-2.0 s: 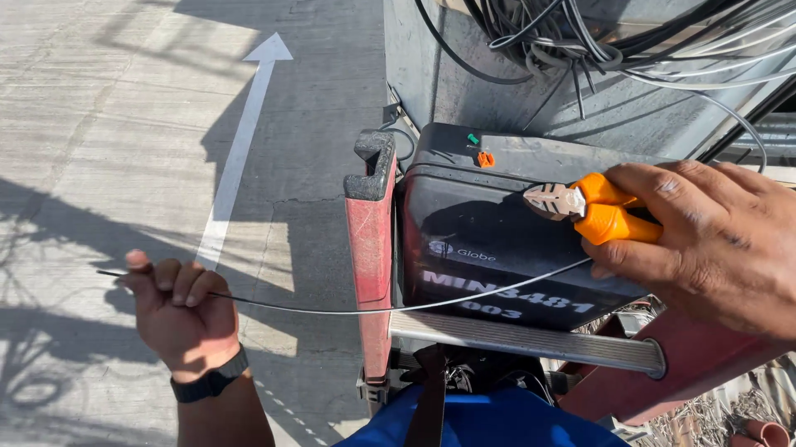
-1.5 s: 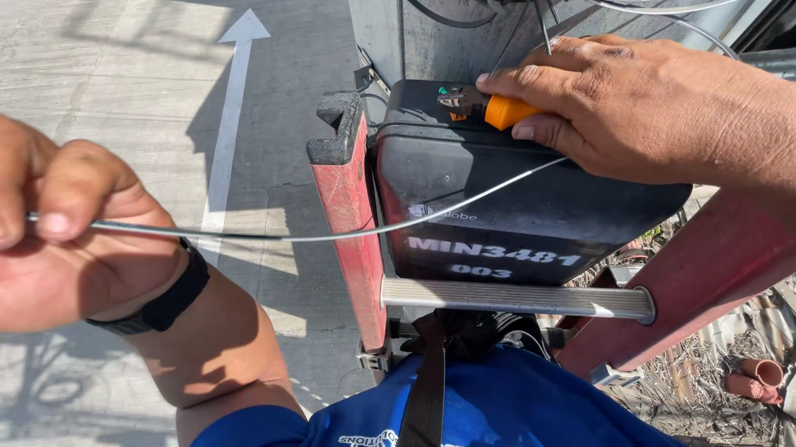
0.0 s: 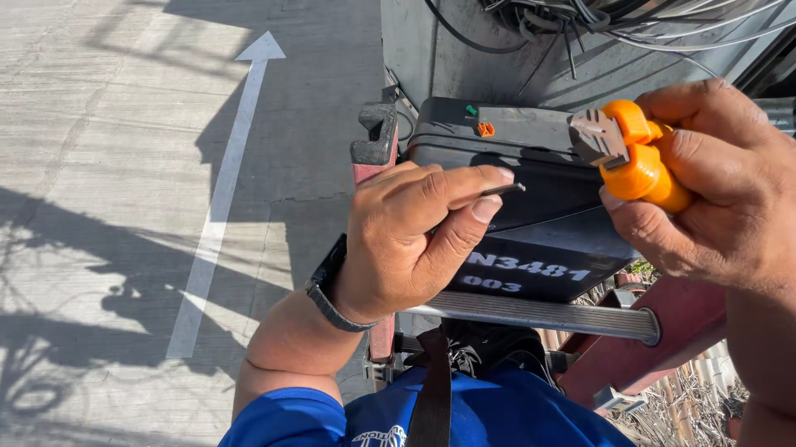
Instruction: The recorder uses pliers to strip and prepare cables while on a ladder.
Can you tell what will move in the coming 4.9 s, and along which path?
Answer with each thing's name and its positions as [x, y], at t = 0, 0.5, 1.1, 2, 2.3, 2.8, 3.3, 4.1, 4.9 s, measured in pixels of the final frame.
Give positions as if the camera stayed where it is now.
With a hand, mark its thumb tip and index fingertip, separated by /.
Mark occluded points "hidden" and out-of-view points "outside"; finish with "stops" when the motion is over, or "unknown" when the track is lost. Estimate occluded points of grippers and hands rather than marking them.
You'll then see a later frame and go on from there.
orange-handled cutting pliers: [632, 155] [617, 235] [638, 267] [644, 275] [641, 273] [641, 270] [626, 250] [590, 247] [583, 248]
thin black fiber cable: [500, 190] [506, 223] [550, 268] [564, 273] [565, 272] [565, 265] [520, 241] [504, 241] [497, 246]
left hand: [499, 202]/[500, 180] [502, 246]/[520, 214] [536, 277]/[546, 251] [526, 266]/[557, 255] [523, 268]/[557, 257] [519, 268]/[555, 248] [510, 256]/[510, 230] [502, 262]/[479, 259] [499, 267]/[478, 262]
right hand: [601, 213]/[625, 153] [613, 263]/[618, 215] [701, 310]/[637, 254] [695, 318]/[654, 260] [695, 315]/[640, 262] [690, 304]/[665, 262] [664, 288]/[633, 233] [627, 300]/[598, 236] [636, 288]/[591, 238]

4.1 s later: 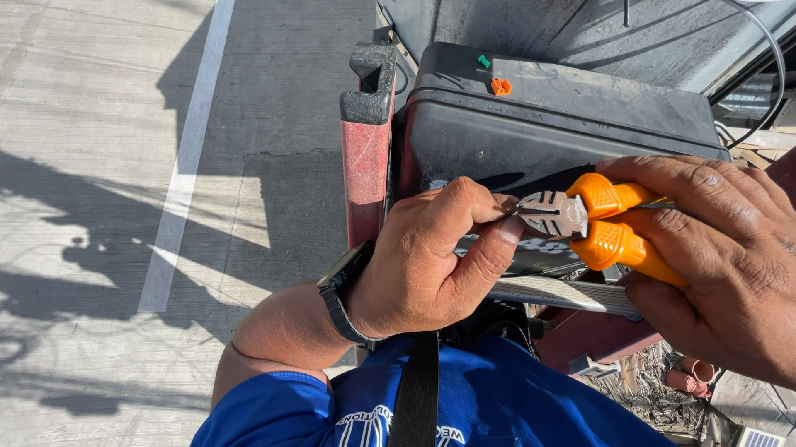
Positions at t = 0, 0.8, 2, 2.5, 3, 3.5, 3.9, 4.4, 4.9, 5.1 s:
orange-handled cutting pliers: [602, 221] [597, 221] [585, 224] [591, 240] [683, 201] [706, 192] [660, 212] [756, 186] [711, 56] [731, 58]
thin black fiber cable: [515, 211] [508, 217] [511, 207] [534, 200] [484, 185] [462, 214] [465, 205] [475, 169] [513, 194] [535, 205]
left hand: [518, 234]/[491, 229] [514, 239]/[490, 233] [499, 221]/[497, 201] [505, 210]/[502, 181] [387, 203]/[391, 184] [365, 194]/[368, 157] [496, 229]/[513, 190] [474, 197]/[490, 191] [495, 213]/[507, 225] [514, 226]/[527, 226]
right hand: [635, 277]/[614, 209] [648, 266]/[608, 211] [611, 269]/[601, 214] [584, 285]/[572, 245] [657, 253]/[640, 234] [650, 244]/[647, 232] [632, 257]/[616, 233] [756, 230]/[720, 180] [661, 164]/[637, 123] [700, 169]/[656, 123]

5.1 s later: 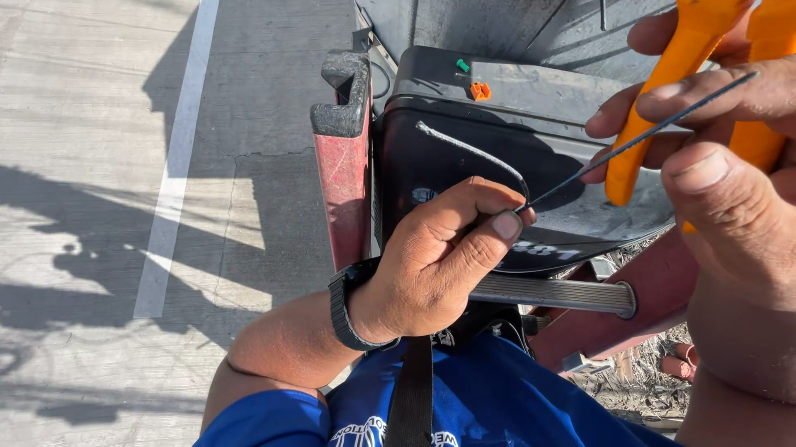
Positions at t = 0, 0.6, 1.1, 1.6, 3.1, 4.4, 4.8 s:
orange-handled cutting pliers: [724, 50] [688, 90] [657, 104] [636, 102] [606, 110] [654, 76] [678, 74]
thin black fiber cable: [525, 206] [541, 202] [538, 215] [546, 218] [537, 206] [578, 208] [576, 197]
left hand: [505, 227]/[518, 227] [535, 230]/[523, 184] [542, 231]/[531, 196] [544, 246]/[535, 214] [534, 233]/[528, 182] [528, 288]/[518, 180] [514, 327]/[461, 153]
right hand: [694, 168]/[648, 119] [567, 192]/[587, 169] [550, 206]/[572, 187] [552, 223]/[562, 188] [519, 236]/[537, 196] [588, 192]/[598, 180] [589, 177]/[606, 157]

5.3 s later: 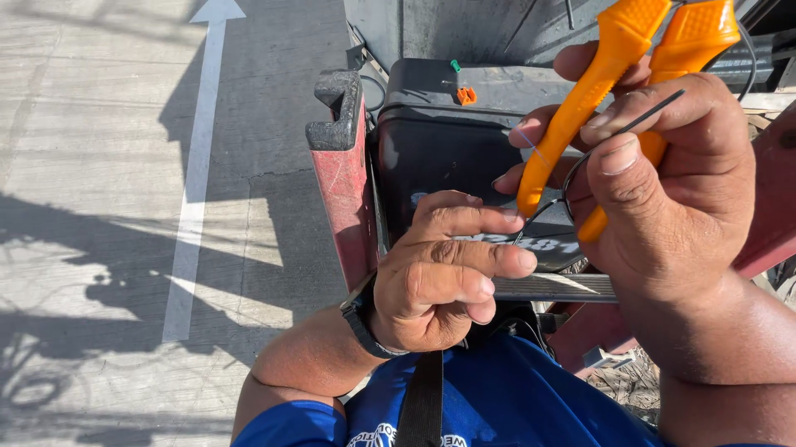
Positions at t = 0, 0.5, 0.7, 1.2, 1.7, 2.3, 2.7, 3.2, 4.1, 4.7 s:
orange-handled cutting pliers: [659, 43] [675, 68] [674, 60] [718, 107] [639, 152] [599, 140] [576, 160] [560, 156] [575, 145] [549, 166]
thin black fiber cable: [560, 199] [534, 207] [516, 217] [507, 204] [512, 212] [515, 201] [510, 219] [525, 214] [539, 218] [491, 252]
left hand: [506, 312]/[489, 281] [523, 229]/[500, 204] [529, 233]/[504, 213] [499, 223]/[489, 204] [497, 225]/[494, 207] [506, 215]/[483, 192] [509, 233]/[486, 213] [503, 231]/[500, 203] [505, 241]/[522, 210] [491, 268]/[492, 230]
right hand: [617, 161]/[606, 138] [608, 171]/[609, 150] [587, 176]/[585, 159] [596, 215]/[608, 188] [545, 261]/[560, 215] [523, 234]/[533, 211] [503, 249]/[516, 220] [520, 254]/[518, 220] [534, 232]/[522, 222] [500, 267]/[509, 244]

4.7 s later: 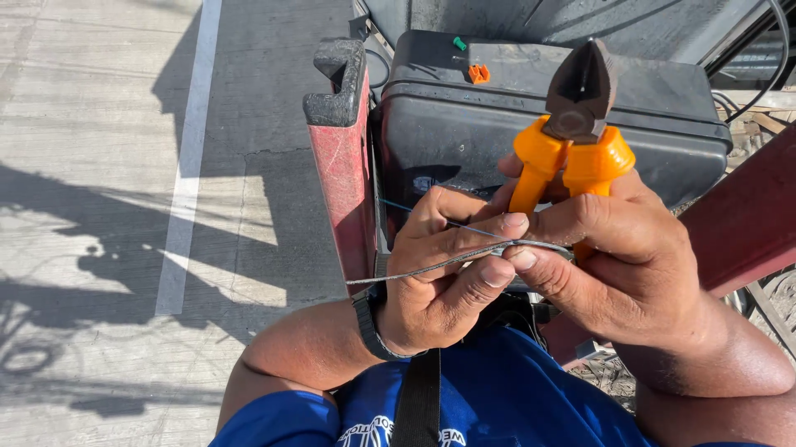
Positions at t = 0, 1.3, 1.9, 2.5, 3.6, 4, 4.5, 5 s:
orange-handled cutting pliers: [572, 155] [700, 223] [711, 305] [597, 304] [599, 276] [606, 277] [606, 279] [618, 279]
thin black fiber cable: [504, 246] [515, 217] [528, 199] [523, 198] [549, 254] [555, 260] [552, 265] [564, 270]
left hand: [503, 263]/[506, 222] [512, 241]/[512, 236] [525, 230]/[519, 218] [522, 221]/[518, 194] [528, 243]/[539, 227] [532, 261]/[535, 249] [518, 265]/[539, 254] [530, 276]/[551, 260]
right hand: [514, 263]/[525, 238] [669, 277]/[633, 247] [711, 338]/[651, 290] [611, 362]/[552, 314] [592, 324]/[574, 261] [617, 327]/[585, 270] [608, 324]/[582, 248] [592, 309]/[589, 242]

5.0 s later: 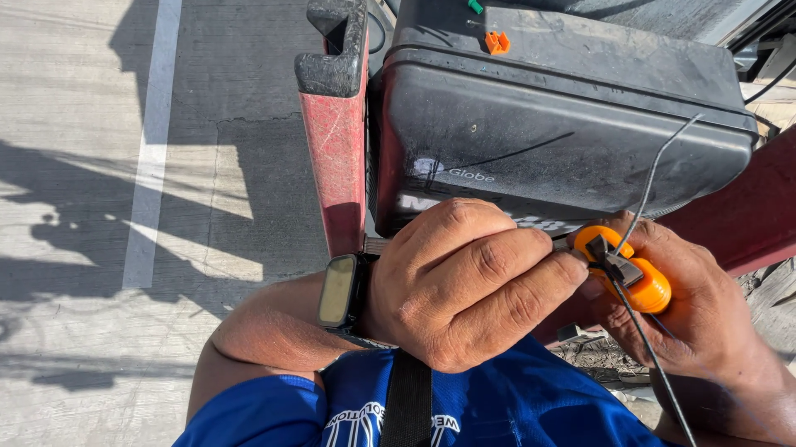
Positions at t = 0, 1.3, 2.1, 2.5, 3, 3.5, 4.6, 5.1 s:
orange-handled cutting pliers: [627, 271] [608, 267] [604, 257] [602, 259] [755, 189] [646, 45] [640, 41] [640, 41]
thin black fiber cable: [595, 263] [556, 240] [560, 225] [557, 229] [529, 222] [534, 251] [528, 229] [543, 232]
left hand: [553, 268]/[584, 253] [538, 243]/[538, 219] [534, 227]/[522, 214] [533, 235]/[517, 226] [530, 241]/[525, 217] [556, 249]/[544, 222] [542, 254]/[533, 232] [546, 251]/[520, 233]
right hand: [596, 300]/[599, 232] [592, 321]/[574, 256] [595, 304]/[576, 237] [585, 304]/[574, 245] [708, 226]/[682, 195] [657, 97]/[678, 10] [527, 275]/[538, 250] [581, 229]/[589, 192]

